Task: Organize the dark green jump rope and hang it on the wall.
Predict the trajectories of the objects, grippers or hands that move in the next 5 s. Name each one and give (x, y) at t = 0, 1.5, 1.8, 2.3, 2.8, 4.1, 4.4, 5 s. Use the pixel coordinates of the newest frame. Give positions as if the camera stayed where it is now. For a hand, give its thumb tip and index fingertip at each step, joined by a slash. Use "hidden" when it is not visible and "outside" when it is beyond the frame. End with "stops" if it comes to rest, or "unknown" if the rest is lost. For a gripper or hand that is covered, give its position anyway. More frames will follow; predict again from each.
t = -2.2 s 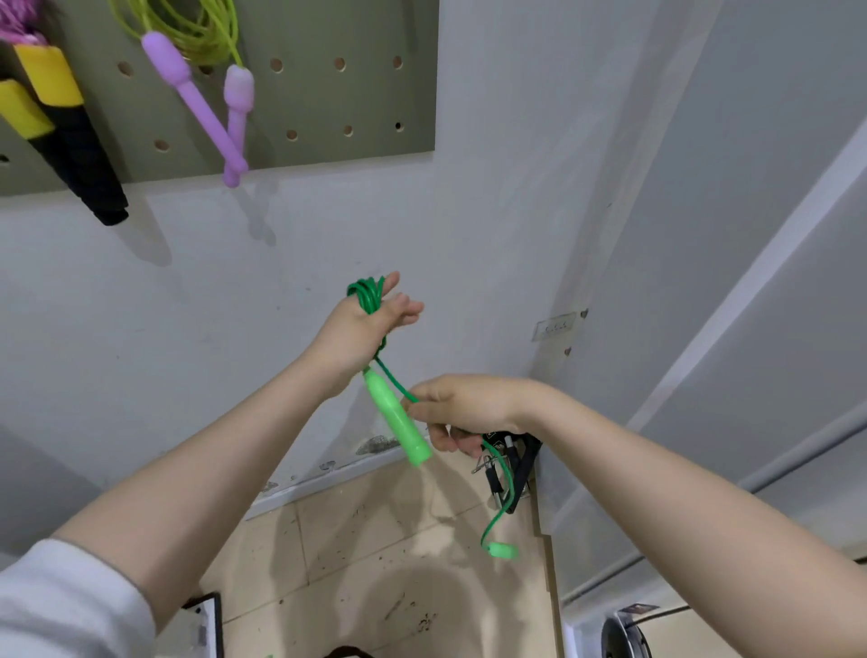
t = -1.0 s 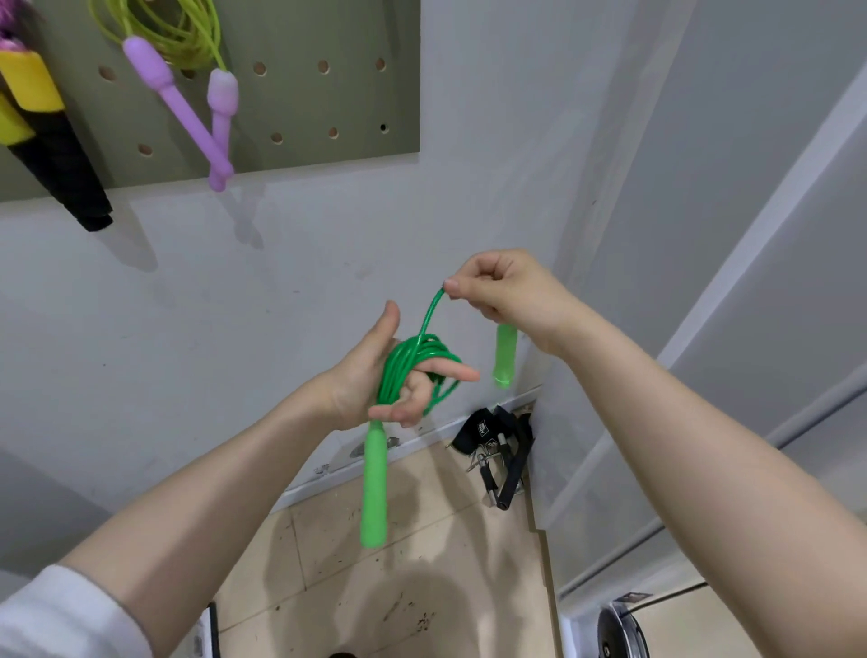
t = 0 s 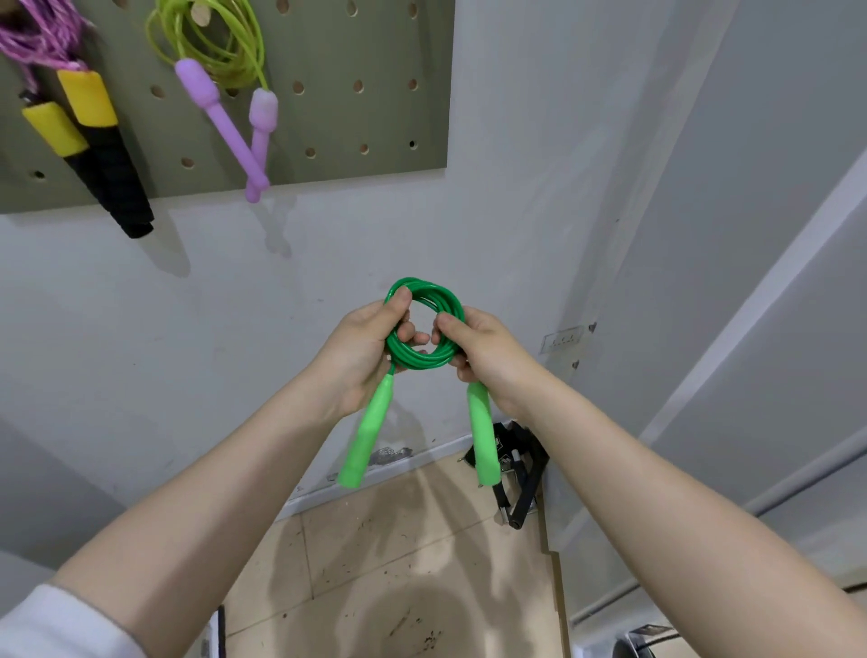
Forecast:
dark green jump rope with light green handles: (424, 332) (435, 326) (428, 319) (440, 286) (424, 208) outside outside outside
left hand: (408, 291)/(407, 317) (428, 284)/(445, 297) (417, 273)/(429, 300) (434, 245)/(437, 269) (429, 169)/(416, 190) outside outside outside
right hand: (436, 317)/(438, 334) (469, 260)/(415, 290) (443, 263)/(422, 282) (481, 251)/(443, 305) (419, 200)/(413, 187) outside (448, 2)/outside outside

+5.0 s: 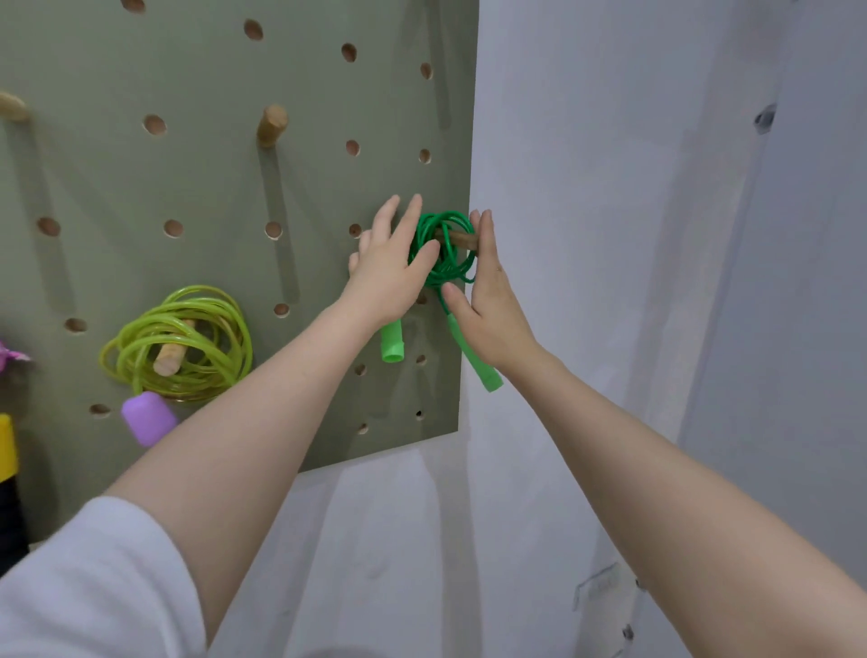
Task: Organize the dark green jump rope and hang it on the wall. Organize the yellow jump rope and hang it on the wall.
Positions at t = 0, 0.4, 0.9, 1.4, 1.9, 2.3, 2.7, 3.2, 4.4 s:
dark green jump rope with light green handles: (444, 254) (436, 255) (443, 248) (532, 312) (459, 255) (444, 244) (434, 245) (429, 245) hidden
left hand: (431, 239)/(416, 192) (424, 232)/(412, 197) (448, 240)/(442, 227) (539, 296)/(540, 279) (457, 235)/(444, 218) (432, 227)/(427, 202) (420, 227)/(422, 207) (437, 306)/(428, 251) unknown
right hand: (447, 282)/(488, 213) (422, 282)/(452, 236) (460, 275)/(456, 237) (546, 266)/(522, 274) (479, 212)/(479, 209) (459, 211)/(458, 209) (448, 233)/(463, 194) (483, 344)/(480, 329) outside

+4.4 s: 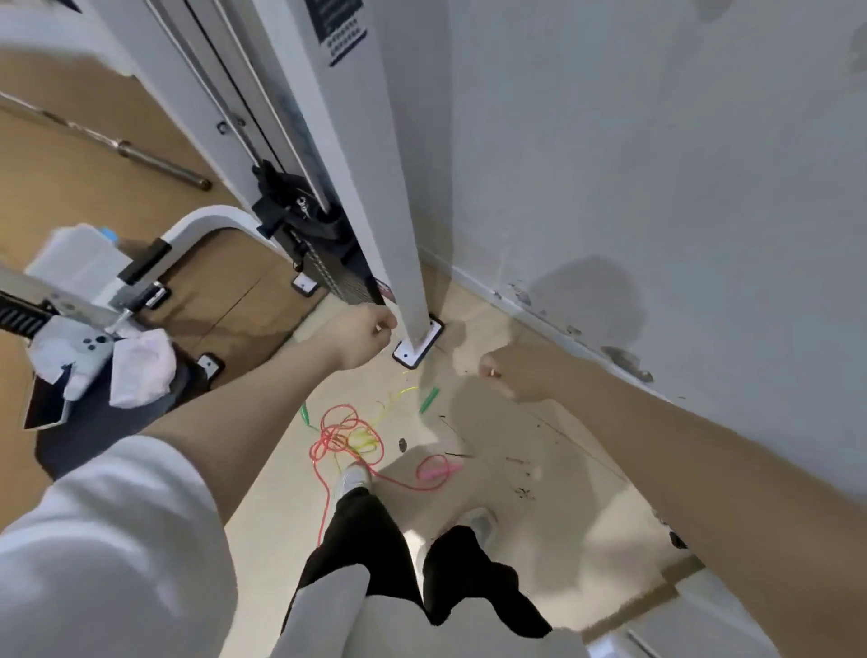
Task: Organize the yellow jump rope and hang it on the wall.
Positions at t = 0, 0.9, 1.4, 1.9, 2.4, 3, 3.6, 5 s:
left hand: (382, 328)/(391, 323) (186, 411)/(207, 405) (202, 564)/(205, 561) outside outside (330, 652)/(351, 635) outside outside
right hand: (488, 371)/(492, 379) (245, 481)/(251, 489) outside outside outside outside outside outside

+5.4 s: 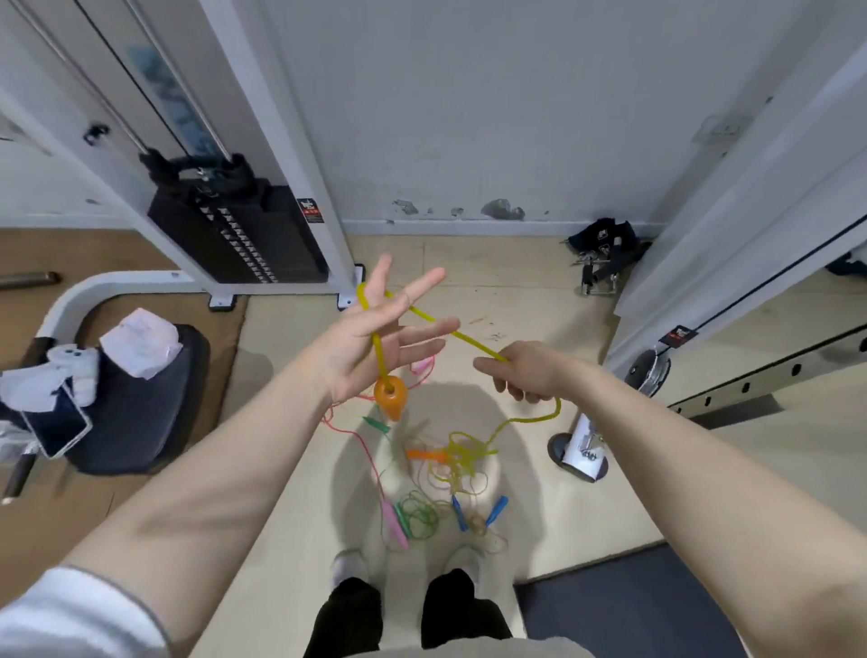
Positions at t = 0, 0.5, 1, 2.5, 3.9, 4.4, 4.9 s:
yellow jump rope with orange handles: (427, 360) (363, 360) (250, 401) (160, 433) (232, 450) (220, 368) (250, 330)
left hand: (420, 306)/(401, 248) (267, 280)/(297, 277) (259, 296)/(308, 390) (165, 349)/(139, 442) (196, 332)/(281, 410) (150, 280)/(207, 308) (113, 258)/(147, 252)
right hand: (470, 362)/(501, 389) (447, 377)/(441, 395) (285, 287)/(282, 307) (185, 384)/(165, 392) (218, 376)/(224, 382) (305, 392)/(306, 414) (421, 307)/(419, 360)

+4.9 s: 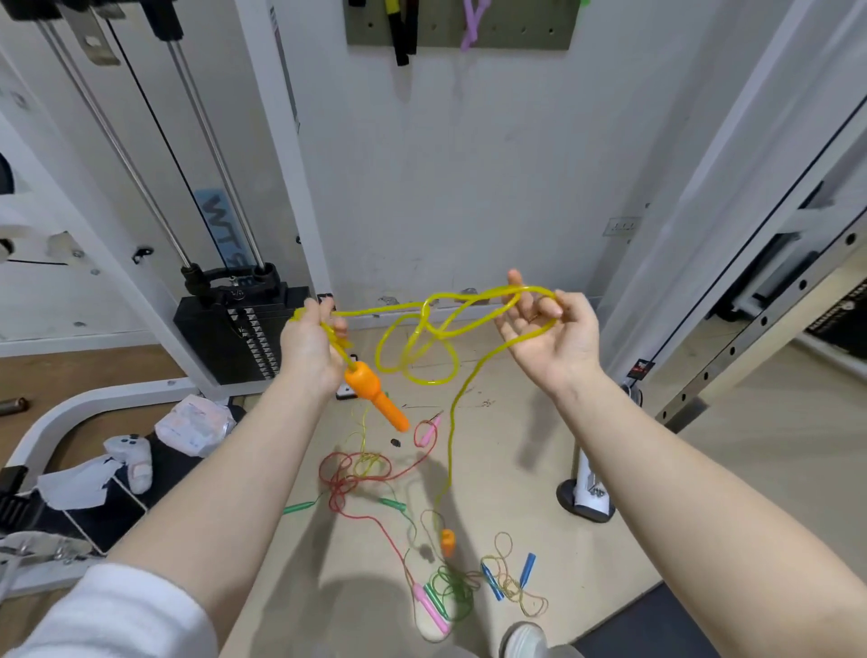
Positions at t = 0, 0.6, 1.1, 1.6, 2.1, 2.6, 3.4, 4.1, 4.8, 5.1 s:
yellow jump rope with orange handles: (420, 332) (405, 380) (387, 331) (399, 362) (386, 380) (425, 382) (377, 362) (372, 374) (433, 336) (467, 332)
left hand: (313, 300)/(328, 298) (306, 353)/(283, 348) (326, 305)/(321, 322) (402, 298)/(410, 345) (387, 317)/(387, 356) (426, 305)/(440, 341) (347, 284)/(367, 339) (384, 354)/(375, 354) (408, 290)/(408, 316) (455, 288)/(462, 309)
right hand: (545, 293)/(557, 315) (489, 381)/(498, 351) (559, 426)/(563, 439) (425, 321)/(425, 338) (419, 353)/(427, 355) (408, 357)/(426, 319) (411, 306)/(432, 332) (399, 394)/(390, 409) (530, 388)/(556, 420) (512, 372)/(507, 381)

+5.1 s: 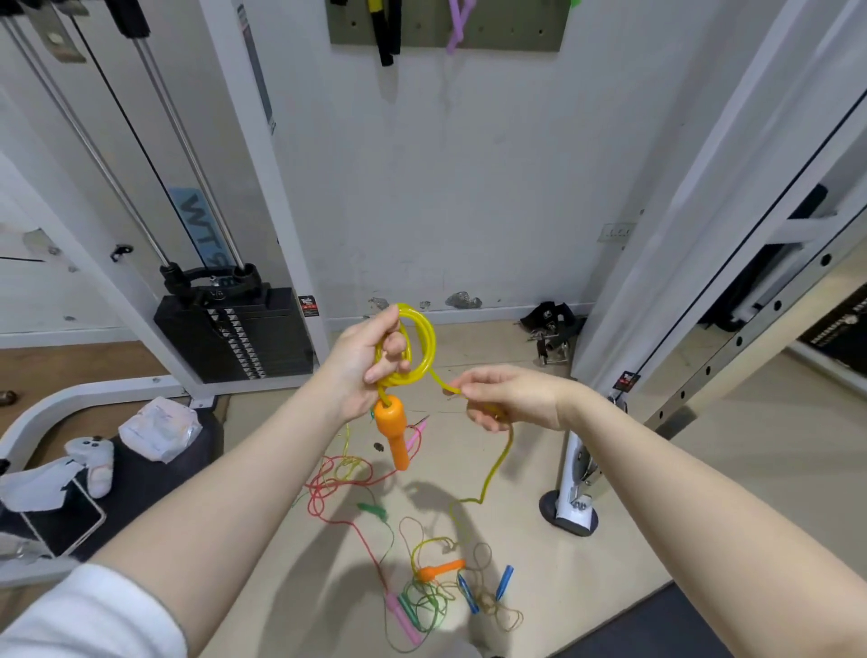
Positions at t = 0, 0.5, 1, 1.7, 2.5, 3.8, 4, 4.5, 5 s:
yellow jump rope with orange handles: (408, 350) (414, 348) (504, 360) (495, 339) (406, 339) (306, 372) (266, 329) (201, 379) (172, 334)
left hand: (395, 304)/(398, 327) (417, 308)/(426, 314) (514, 302)/(518, 351) (510, 324)/(499, 348) (433, 333)/(434, 344) (288, 334)/(323, 370) (269, 327)/(287, 316) (210, 341)/(227, 380) (135, 294)/(169, 309)
right hand: (456, 392)/(452, 401) (452, 403)/(464, 413) (500, 331)/(524, 313) (508, 403)/(517, 408) (454, 407)/(442, 406) (316, 330)/(339, 348) (282, 399)/(293, 391) (207, 370)/(229, 360) (227, 411)/(230, 416)

